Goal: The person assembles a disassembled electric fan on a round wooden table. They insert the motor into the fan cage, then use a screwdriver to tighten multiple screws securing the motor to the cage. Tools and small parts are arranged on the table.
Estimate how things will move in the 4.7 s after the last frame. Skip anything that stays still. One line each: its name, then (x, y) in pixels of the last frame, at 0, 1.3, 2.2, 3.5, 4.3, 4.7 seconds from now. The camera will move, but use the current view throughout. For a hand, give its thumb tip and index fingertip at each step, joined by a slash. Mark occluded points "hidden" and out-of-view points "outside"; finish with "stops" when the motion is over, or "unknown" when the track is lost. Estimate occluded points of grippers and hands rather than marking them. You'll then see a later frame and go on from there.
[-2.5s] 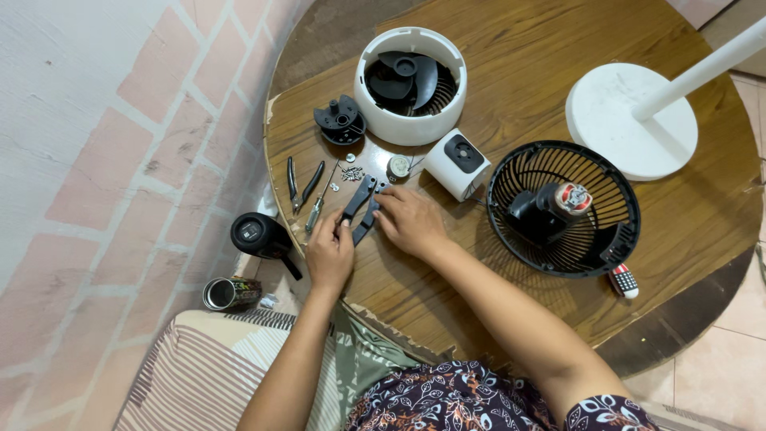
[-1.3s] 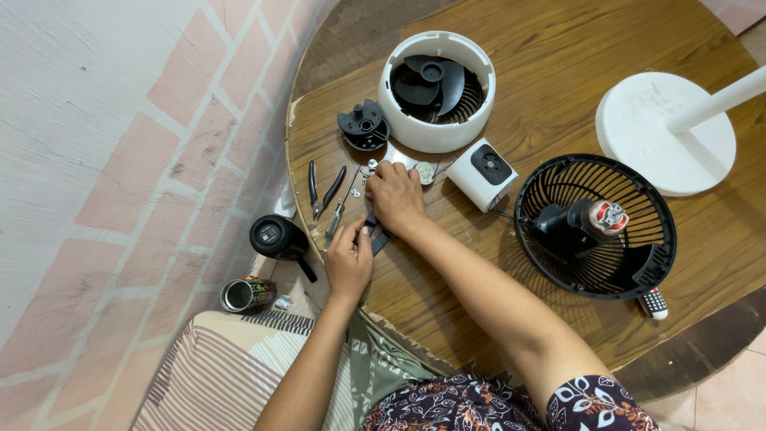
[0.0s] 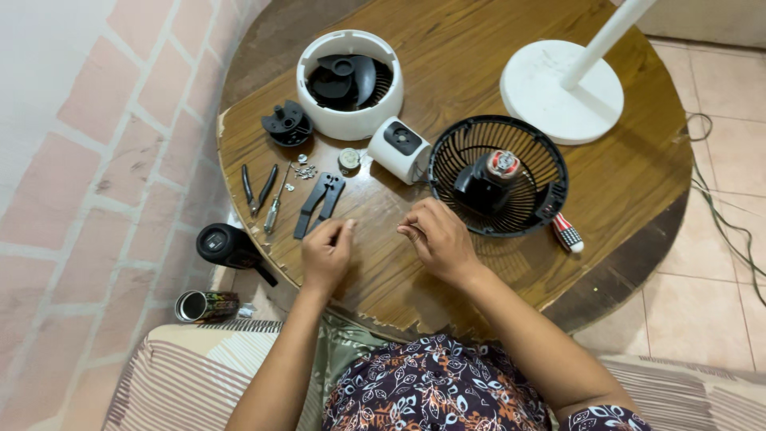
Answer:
red and white handled screwdriver: (564, 229) (549, 225) (579, 224) (520, 238) (515, 244) (521, 242)
left hand: (349, 223)/(350, 223) (487, 224)/(488, 229) (463, 212)/(472, 206) (443, 207)/(449, 201) (447, 220)/(456, 214) (473, 237)/(459, 171)
right hand: (398, 230)/(409, 221) (545, 230)/(558, 225) (580, 231)/(583, 229) (525, 250)/(530, 230) (525, 257)/(525, 237) (533, 254)/(531, 237)

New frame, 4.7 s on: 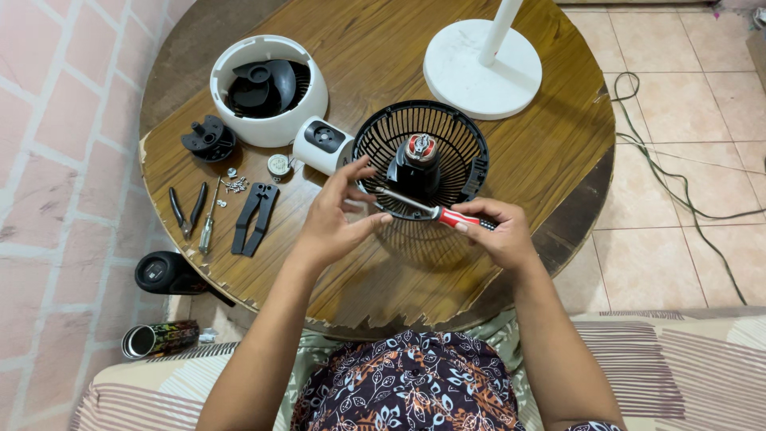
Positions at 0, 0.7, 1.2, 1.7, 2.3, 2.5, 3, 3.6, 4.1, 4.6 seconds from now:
black fan cage with motor: (420, 159) (420, 159) (424, 175) (410, 196) stops
red and white handled screwdriver: (449, 217) (506, 190) (514, 185) (496, 195) (474, 203) (471, 203) (461, 195) (446, 192) stops
small silver screw: (378, 189) (447, 142) (470, 129) (434, 173) hidden hidden hidden hidden hidden hidden
left hand: (388, 220)/(365, 156) (441, 173)/(423, 118) (431, 191)/(431, 156) (419, 214)/(420, 183) (426, 205)/(422, 180) stops
right hand: (459, 227)/(455, 210) (537, 201)/(535, 195) (530, 197)/(538, 195) (510, 201)/(537, 196) (473, 199)/(488, 187) (471, 198)/(486, 187) (458, 196)/(471, 177) (441, 193)/(453, 168) (429, 187)/(449, 160) (449, 196)/(443, 163)

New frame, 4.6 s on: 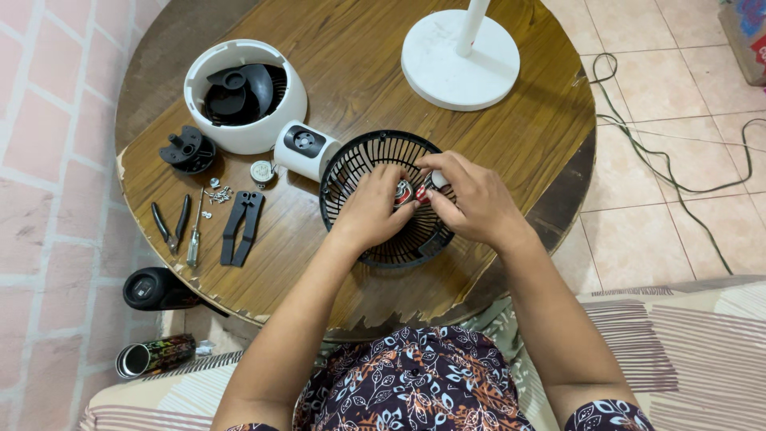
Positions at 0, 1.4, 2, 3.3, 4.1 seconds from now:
right hand: (433, 194)/(425, 161) (415, 188)/(448, 173) (437, 196)/(414, 166) (428, 192)/(431, 163) (437, 195)/(420, 171)

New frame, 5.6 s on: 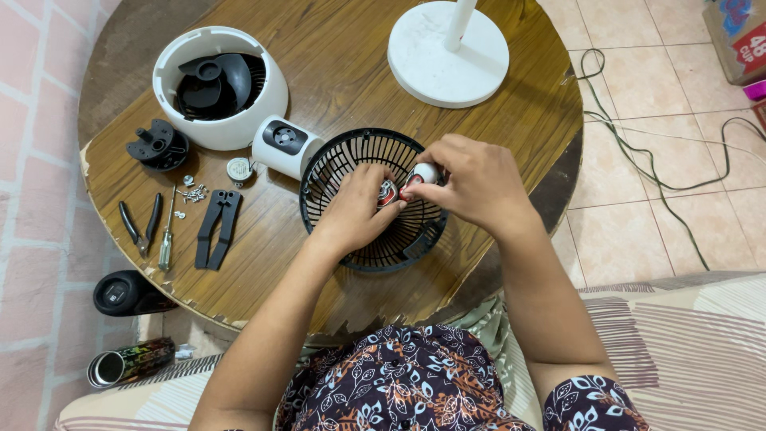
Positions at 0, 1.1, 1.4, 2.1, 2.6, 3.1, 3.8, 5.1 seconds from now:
right hand: (407, 190)/(429, 163) (414, 196)/(421, 168) (408, 188)/(417, 154) (410, 189)/(419, 160) (410, 186)/(408, 149) (410, 188)/(415, 156) (415, 185)/(395, 153) (403, 191)/(415, 162)

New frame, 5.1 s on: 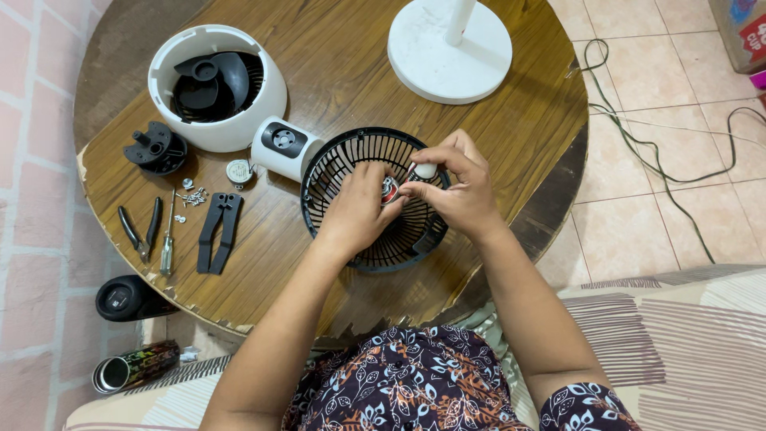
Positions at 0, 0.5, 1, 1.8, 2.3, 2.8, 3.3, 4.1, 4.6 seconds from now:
red and white handled screwdriver: (415, 177) (407, 179) (413, 176) (415, 180) (408, 178) (411, 181) (407, 179) (408, 176) (443, 158)
right hand: (404, 189)/(416, 160) (413, 183)/(404, 158) (402, 186)/(416, 157) (405, 192)/(408, 166) (412, 187)/(405, 146) (400, 192)/(406, 160) (409, 185)/(401, 143) (394, 186)/(410, 156) (445, 160)/(472, 130)

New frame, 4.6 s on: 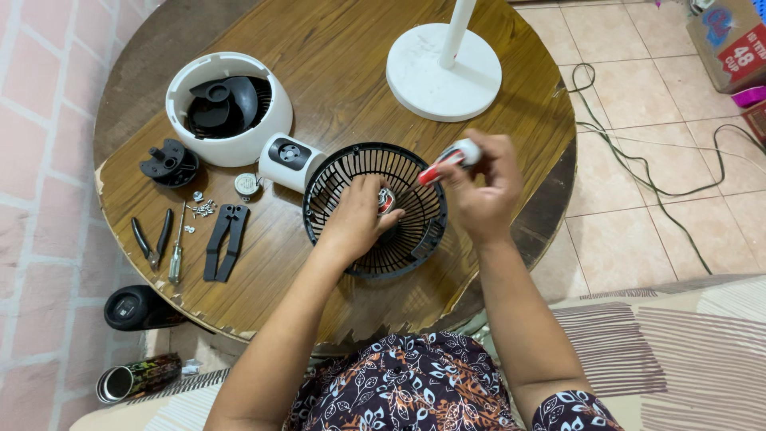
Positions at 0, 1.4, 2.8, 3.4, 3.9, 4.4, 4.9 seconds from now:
black fan cage with motor: (375, 208) (371, 206) (372, 175) stops
left hand: (399, 214)/(382, 183) (390, 224)/(376, 178) (343, 201)/(320, 174) (200, 249)/(198, 255) (176, 265)/(179, 282) (169, 266)/(174, 282) (162, 264)/(169, 281)
right hand: (440, 170)/(464, 142) (447, 184)/(455, 170) (456, 180)/(460, 168) (323, 233)/(319, 227) (230, 261)/(223, 255) (199, 247)/(190, 225) (171, 232)/(155, 220)

